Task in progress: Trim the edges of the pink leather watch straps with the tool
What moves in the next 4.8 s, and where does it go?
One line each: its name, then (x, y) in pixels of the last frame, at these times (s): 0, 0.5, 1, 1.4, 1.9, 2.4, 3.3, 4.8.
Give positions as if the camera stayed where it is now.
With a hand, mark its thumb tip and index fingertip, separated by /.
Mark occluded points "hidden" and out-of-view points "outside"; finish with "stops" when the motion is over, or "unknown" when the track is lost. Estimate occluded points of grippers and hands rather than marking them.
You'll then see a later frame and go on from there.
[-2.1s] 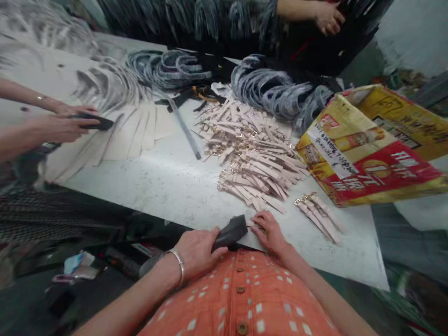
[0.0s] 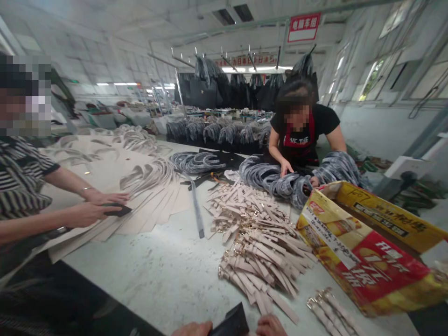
black handheld nozzle tool: hidden outside outside (224, 329) (237, 332) outside outside outside
pink leather strap with buckle: hidden hidden hidden outside outside outside outside (265, 296)

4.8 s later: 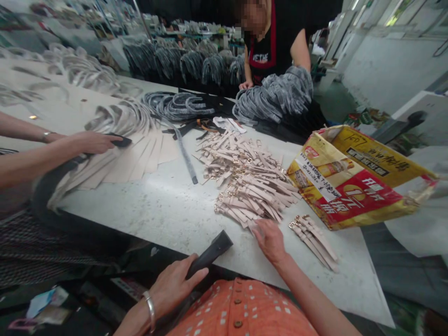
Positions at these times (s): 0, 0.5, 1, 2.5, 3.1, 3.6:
black handheld nozzle tool: (212, 252) (203, 252) (194, 253) (211, 257) (206, 257) (206, 247)
pink leather strap with buckle: hidden hidden (236, 232) (238, 251) (233, 251) (232, 252)
right hand: (257, 230)/(256, 222) (239, 215)/(237, 215) (238, 233)/(234, 235) (239, 253)/(236, 250) (239, 253)/(236, 250) (244, 249)/(240, 251)

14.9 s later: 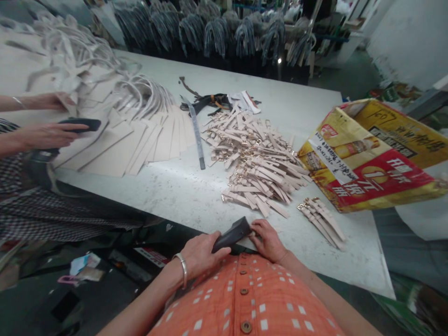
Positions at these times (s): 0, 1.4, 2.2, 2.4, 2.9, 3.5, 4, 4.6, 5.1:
black handheld nozzle tool: (234, 234) hidden hidden (218, 232) (211, 237) (218, 242) (226, 244) (229, 237) (230, 239)
pink leather strap with buckle: hidden hidden hidden hidden (236, 206) (252, 235) (250, 234) (252, 234) (253, 238)
left hand: (230, 247)/(221, 245) (174, 174)/(180, 170) (148, 207)/(155, 206) (195, 241)/(192, 232) (205, 255)/(202, 250) (212, 260)/(208, 257) (221, 259)/(214, 253) (224, 252)/(218, 244) (225, 252)/(217, 245)

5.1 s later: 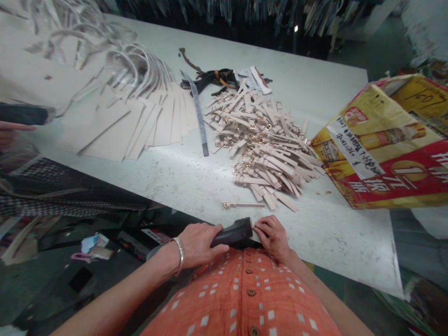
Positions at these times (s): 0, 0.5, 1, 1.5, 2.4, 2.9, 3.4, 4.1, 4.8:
black handheld nozzle tool: (234, 232) (235, 232) (232, 232) (230, 229) (239, 227) (239, 230) (235, 227) (238, 237) (243, 237)
left hand: (228, 247)/(220, 237) (229, 246)/(221, 236) (226, 244)/(217, 236) (225, 241)/(216, 235) (231, 240)/(222, 233) (234, 245)/(226, 236) (229, 242)/(220, 238) (234, 250)/(225, 246) (237, 250)/(228, 245)
right hand: (257, 230)/(253, 228) (257, 229)/(257, 232) (257, 221)/(256, 225) (258, 228)/(255, 215) (264, 231)/(262, 225) (263, 228)/(260, 225) (270, 232)/(264, 231) (270, 235)/(268, 237) (270, 236)/(270, 238)

